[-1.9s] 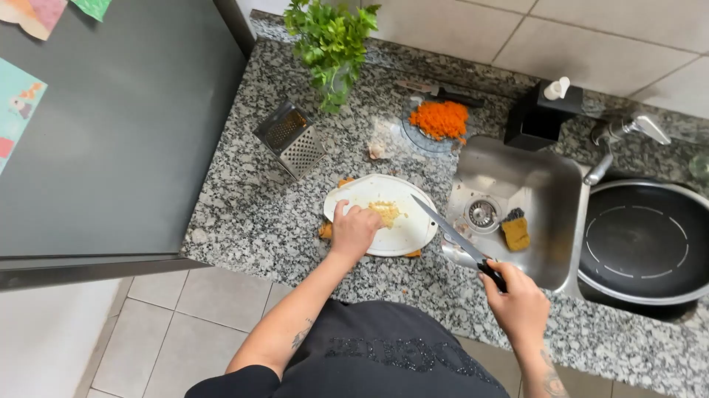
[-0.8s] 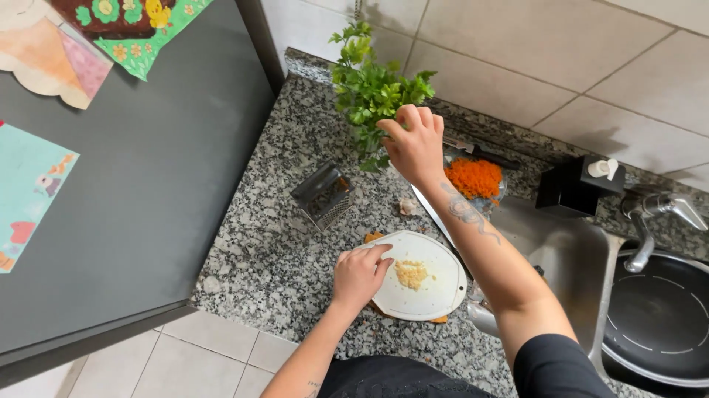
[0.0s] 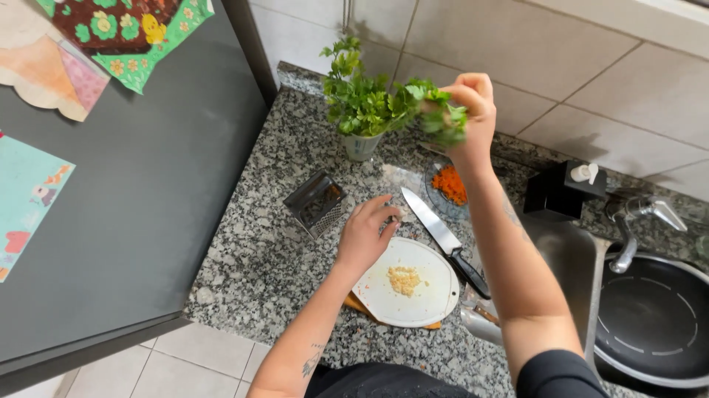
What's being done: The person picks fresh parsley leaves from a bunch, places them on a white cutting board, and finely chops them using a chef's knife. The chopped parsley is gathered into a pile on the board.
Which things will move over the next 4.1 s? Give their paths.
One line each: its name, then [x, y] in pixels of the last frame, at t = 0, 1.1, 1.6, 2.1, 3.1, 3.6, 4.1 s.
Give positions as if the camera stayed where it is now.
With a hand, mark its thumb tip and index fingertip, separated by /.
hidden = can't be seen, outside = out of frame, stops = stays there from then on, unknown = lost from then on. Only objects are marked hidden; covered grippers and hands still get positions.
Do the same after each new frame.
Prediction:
long-stemmed parsley sprig: [434, 108] [520, 258] [507, 285] [518, 299] [506, 299] [526, 307] [515, 303]
left hand: [395, 223]/[399, 214] [484, 295]/[465, 260] [482, 302]/[462, 262] [488, 330]/[454, 269] [474, 319]/[468, 317] [474, 325]/[483, 304] [460, 316]/[450, 317]
right hand: [421, 101]/[431, 98] [508, 257]/[514, 252] [461, 300]/[463, 292] [479, 311]/[472, 303] [478, 309]/[476, 305] [485, 322]/[490, 319] [488, 318]/[495, 316]

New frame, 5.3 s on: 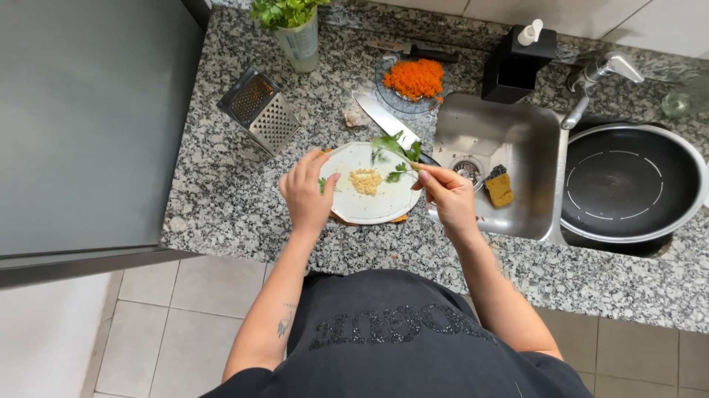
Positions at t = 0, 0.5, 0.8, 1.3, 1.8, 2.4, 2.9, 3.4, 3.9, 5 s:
long-stemmed parsley sprig: [412, 161] [401, 177] [401, 176] [397, 181] [415, 161] [391, 181] [387, 196] [388, 173] [413, 162] [387, 178]
pile of plucked parsley leaves: [322, 185] [339, 186] [351, 186] stops
left hand: [335, 171]/[328, 158] [389, 176]/[393, 162] [392, 172]/[384, 169] [385, 173]/[380, 177] [335, 184]/[340, 175] [370, 173]/[374, 153] [384, 192]/[384, 190] [378, 173]/[372, 186] [335, 176]/[341, 168] [380, 175]/[369, 174]
right hand: [420, 173]/[415, 163] [398, 177]/[395, 169] [397, 174]/[394, 166] [398, 174]/[397, 177] [426, 157]/[426, 156] [397, 177]/[397, 173] [388, 189]/[389, 185] [385, 180]/[383, 175] [419, 160]/[417, 159] [386, 178]/[385, 176]

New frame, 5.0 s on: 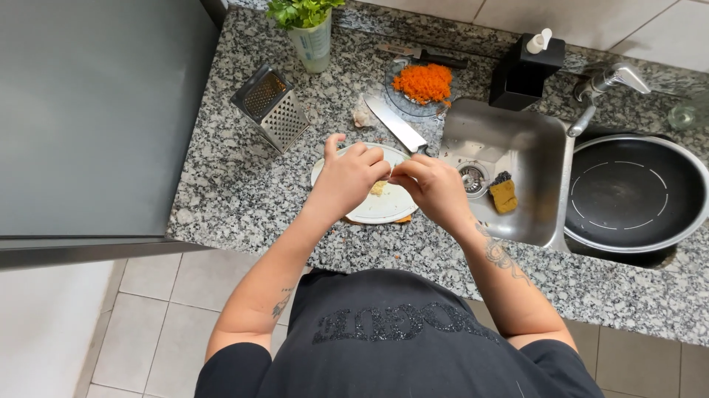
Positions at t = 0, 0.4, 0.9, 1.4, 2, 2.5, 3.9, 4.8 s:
long-stemmed parsley sprig: [394, 177] [394, 188] [405, 181] [399, 181] [404, 186] [401, 189] [484, 199] [488, 207]
left hand: [387, 174]/[376, 173] [358, 154]/[353, 171] [359, 169]/[361, 166] [389, 186]/[388, 190] [401, 198]/[384, 175] [387, 178]/[383, 181] [331, 169]/[329, 180] [334, 188]/[335, 178]
right hand: [393, 177]/[392, 175] [401, 174]/[396, 174] [409, 168]/[406, 170] [409, 176]/[398, 173] [398, 177]/[400, 177] [399, 180]/[395, 180] [541, 154]/[541, 154] [368, 186]/[369, 183]

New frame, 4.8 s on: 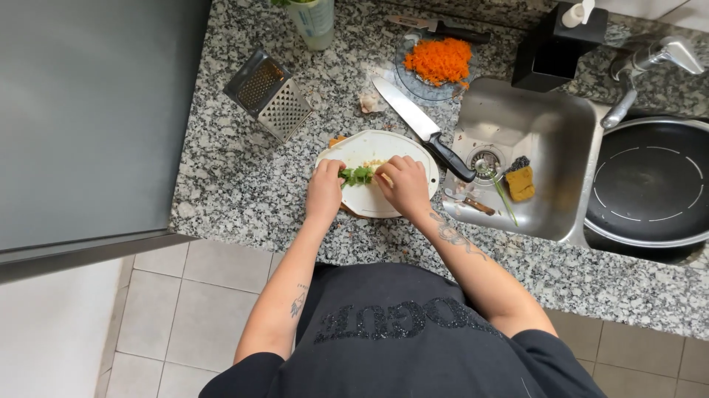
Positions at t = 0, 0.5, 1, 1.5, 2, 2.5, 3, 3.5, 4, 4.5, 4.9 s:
chef's knife with black handle: [424, 128] [424, 128] [427, 129] [426, 155] [436, 194] [450, 168] [436, 153] [432, 152] [440, 155] [499, 177] [542, 193]
pile of plucked parsley leaves: [357, 175] [366, 178] [371, 189] [376, 190] stops
heap of minced garlic: [377, 170] [377, 170] [377, 170] [377, 170] [377, 170] [377, 170] [381, 167] [382, 169] [385, 154] [454, 142] [513, 150]
left hand: [341, 179]/[342, 168] [355, 184]/[353, 169] [355, 203]/[355, 169] [365, 203]/[353, 170] [365, 194]/[356, 172] [346, 176]/[341, 172] [363, 171]/[355, 165] [372, 164]/[362, 159] [349, 156]/[353, 141] [353, 174]/[349, 175] [375, 201]/[383, 172]
right hand: [377, 177]/[378, 175] [400, 192]/[399, 189] [433, 162]/[445, 141] [467, 150]/[464, 143] [417, 218]/[447, 203] [480, 192]/[477, 165] [466, 156]/[446, 142] [453, 153]/[431, 140] [466, 161]/[447, 145] [517, 202]/[514, 175] [553, 225]/[561, 200]

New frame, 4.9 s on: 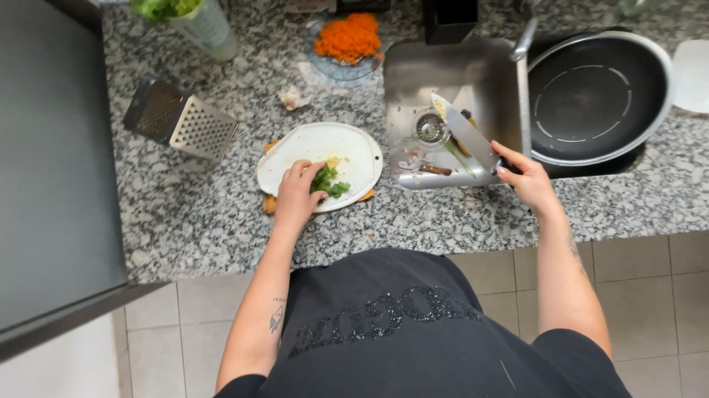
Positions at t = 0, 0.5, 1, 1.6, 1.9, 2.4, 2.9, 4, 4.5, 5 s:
chef's knife with black handle: [476, 144] [491, 159] [458, 158] [367, 196] [360, 182] [354, 170] [350, 161] [351, 152] [349, 159] [349, 152]
pile of plucked parsley leaves: [328, 182] [324, 176] [329, 177] [319, 168] stops
left hand: [324, 196]/[322, 166] [325, 182]/[314, 152] [320, 181]/[313, 157] [314, 204]/[313, 196] [306, 183]/[301, 185] [297, 180]/[291, 182] [295, 175]/[289, 177] [293, 168]/[289, 167] [294, 173]/[287, 177] [288, 166]/[285, 174]
right hand: [496, 171]/[497, 145] [497, 169]/[482, 145] [466, 175]/[470, 148] [386, 200]/[371, 192] [373, 183]/[368, 178] [362, 171]/[351, 166] [356, 160]/[348, 157] [353, 153]/[354, 152] [352, 159]/[351, 159] [352, 153]/[349, 152]

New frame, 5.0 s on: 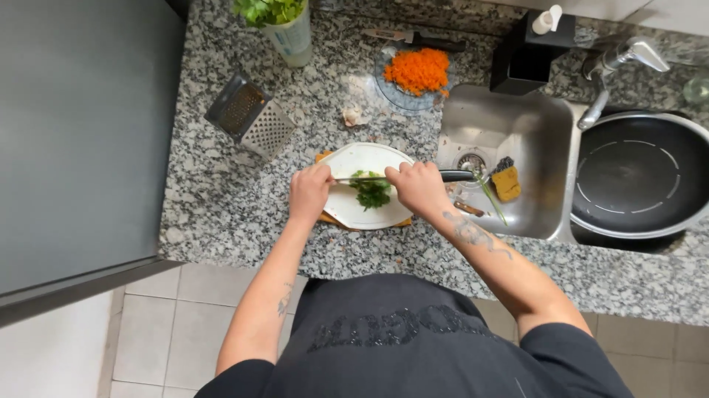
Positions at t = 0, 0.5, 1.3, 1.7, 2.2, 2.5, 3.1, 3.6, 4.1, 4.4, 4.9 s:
chef's knife with black handle: [397, 177] [396, 170] [402, 197] [397, 185] [393, 179] [396, 174] [396, 169] [402, 199] [400, 185] [398, 181] [393, 175]
left hand: [335, 177]/[331, 185] [335, 181]/[328, 182] [339, 193]/[334, 197] [341, 191]/[332, 193] [336, 187]/[329, 190] [338, 189]/[329, 190] [335, 183]/[326, 185] [346, 201]/[340, 204] [341, 191]/[333, 194] stops
right hand: [398, 178]/[395, 177] [395, 170]/[392, 167] [404, 196]/[401, 196] [399, 185]/[393, 181] [397, 180]/[393, 176] [393, 174]/[393, 171] [391, 171]/[391, 167] [403, 198]/[403, 197] [401, 184]/[399, 182] [397, 182]/[396, 180] [391, 176]/[392, 172]

